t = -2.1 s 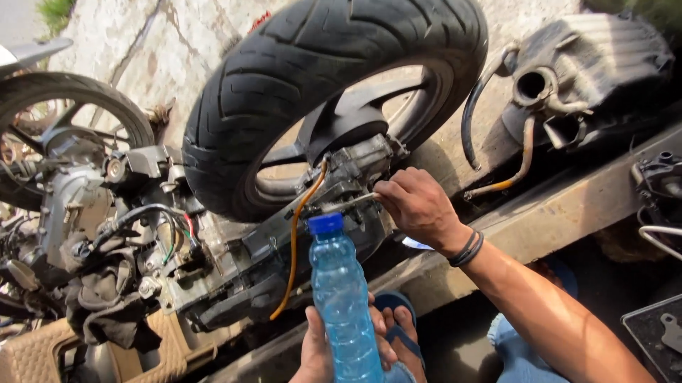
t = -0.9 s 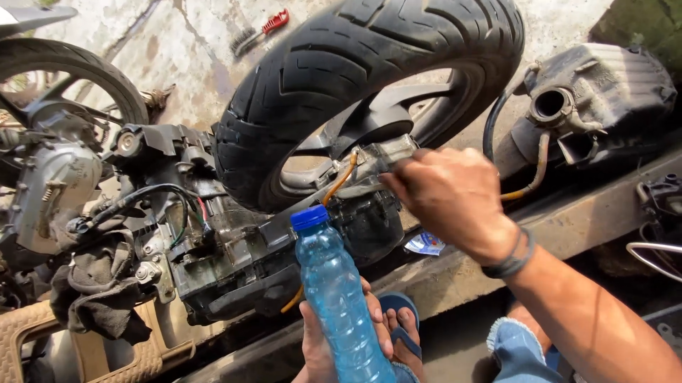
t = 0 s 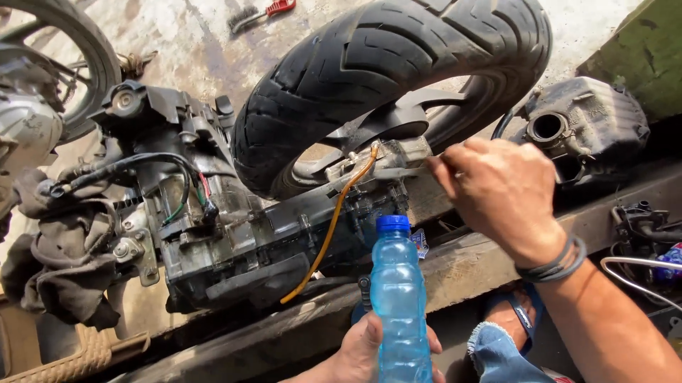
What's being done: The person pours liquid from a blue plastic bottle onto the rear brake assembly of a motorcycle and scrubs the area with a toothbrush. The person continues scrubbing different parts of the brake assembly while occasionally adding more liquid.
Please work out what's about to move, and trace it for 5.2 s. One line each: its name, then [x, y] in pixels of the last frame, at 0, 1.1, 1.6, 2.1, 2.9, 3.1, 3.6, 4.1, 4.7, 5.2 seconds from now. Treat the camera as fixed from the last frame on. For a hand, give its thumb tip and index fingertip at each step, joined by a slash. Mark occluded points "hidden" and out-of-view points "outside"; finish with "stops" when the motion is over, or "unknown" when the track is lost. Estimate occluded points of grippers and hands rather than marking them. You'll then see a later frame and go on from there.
white toothbrush: [418, 171] [414, 180] [402, 184] [399, 185] [410, 179] [396, 186] [387, 192] [380, 192] [413, 144] [408, 150]
left hand: [371, 320]/[431, 345] [388, 341]/[440, 334] [385, 336]/[437, 333] [390, 345]/[438, 332] [386, 347]/[431, 324] [392, 355]/[434, 322] [389, 348]/[434, 315] [392, 354]/[434, 316] [384, 330]/[440, 336] [387, 302]/[437, 329]
right hand: [427, 159]/[461, 176] [427, 167]/[451, 182] [412, 168]/[440, 190] [405, 169]/[433, 191] [420, 162]/[446, 182] [408, 175]/[429, 182] [394, 184]/[420, 190] [386, 188]/[421, 194] [418, 135]/[445, 149] [401, 152]/[428, 161]

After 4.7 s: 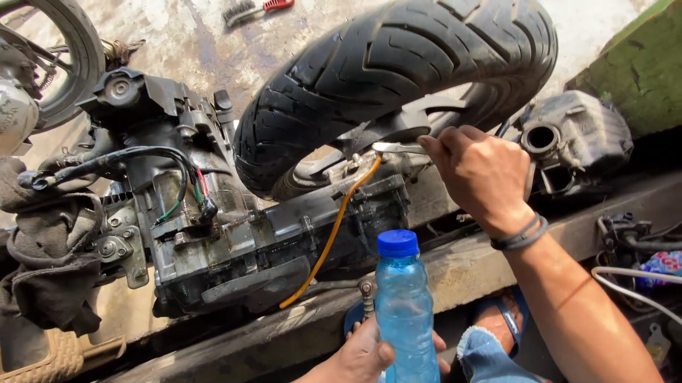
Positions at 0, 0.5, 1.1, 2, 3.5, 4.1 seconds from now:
blue plastic bottle: [405, 311] [411, 301] [406, 298] [407, 305] [408, 299] [413, 289]
white toothbrush: [418, 149] [410, 155] [412, 155] [421, 163] [411, 164] [419, 155]
left hand: [388, 334]/[439, 340] [389, 306]/[436, 333] [384, 314]/[439, 332] [387, 329]/[439, 332] [386, 311]/[433, 310] [383, 291]/[446, 331]
right hand: [423, 140]/[448, 155] [404, 156]/[430, 166] [401, 159]/[437, 165] [426, 155]/[445, 154] [406, 162]/[430, 154] [422, 145]/[441, 140]

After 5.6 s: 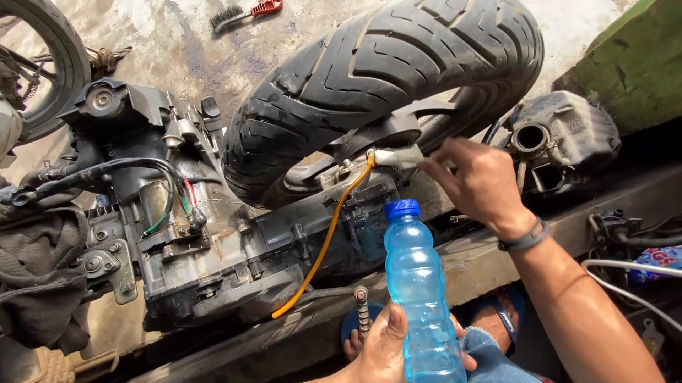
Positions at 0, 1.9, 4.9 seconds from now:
blue plastic bottle: [419, 296] outside outside
left hand: [394, 307]/[458, 332] outside/[161, 368] outside

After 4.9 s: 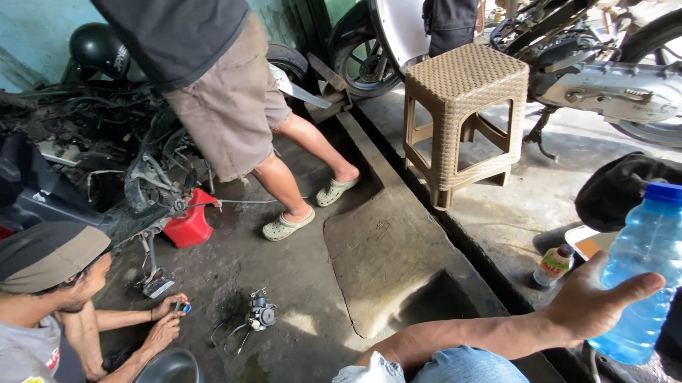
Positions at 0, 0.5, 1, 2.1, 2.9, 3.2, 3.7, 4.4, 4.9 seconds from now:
blue plastic bottle: [643, 274] [615, 270] outside outside outside outside outside outside outside
left hand: [647, 276]/[607, 251] [634, 277]/[609, 250] outside outside outside outside outside outside outside

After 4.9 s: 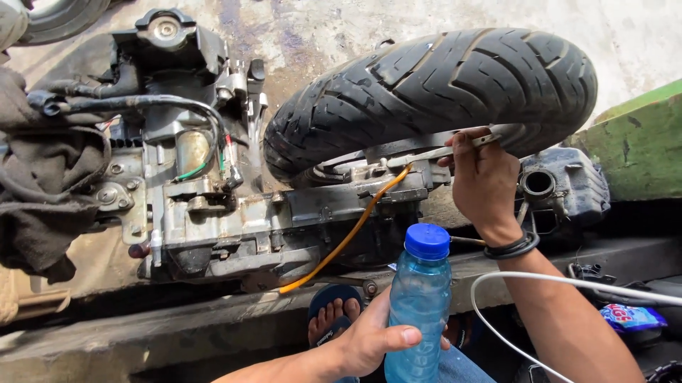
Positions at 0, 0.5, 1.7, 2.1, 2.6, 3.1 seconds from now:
blue plastic bottle: [419, 304] [418, 300] [424, 292] [413, 274] stops
white toothbrush: [439, 152] [424, 168] [440, 157] [413, 156] [413, 164] [408, 165]
left hand: [419, 326]/[437, 297] [417, 323]/[436, 295] [407, 301]/[453, 310] [397, 304]/[453, 312] [415, 316]/[455, 304] [424, 317]/[463, 302]
right hand: [463, 135]/[451, 145] [426, 166]/[425, 163] [444, 151]/[444, 159] [429, 157]/[413, 152] [417, 165]/[414, 154] [441, 174]/[401, 162]

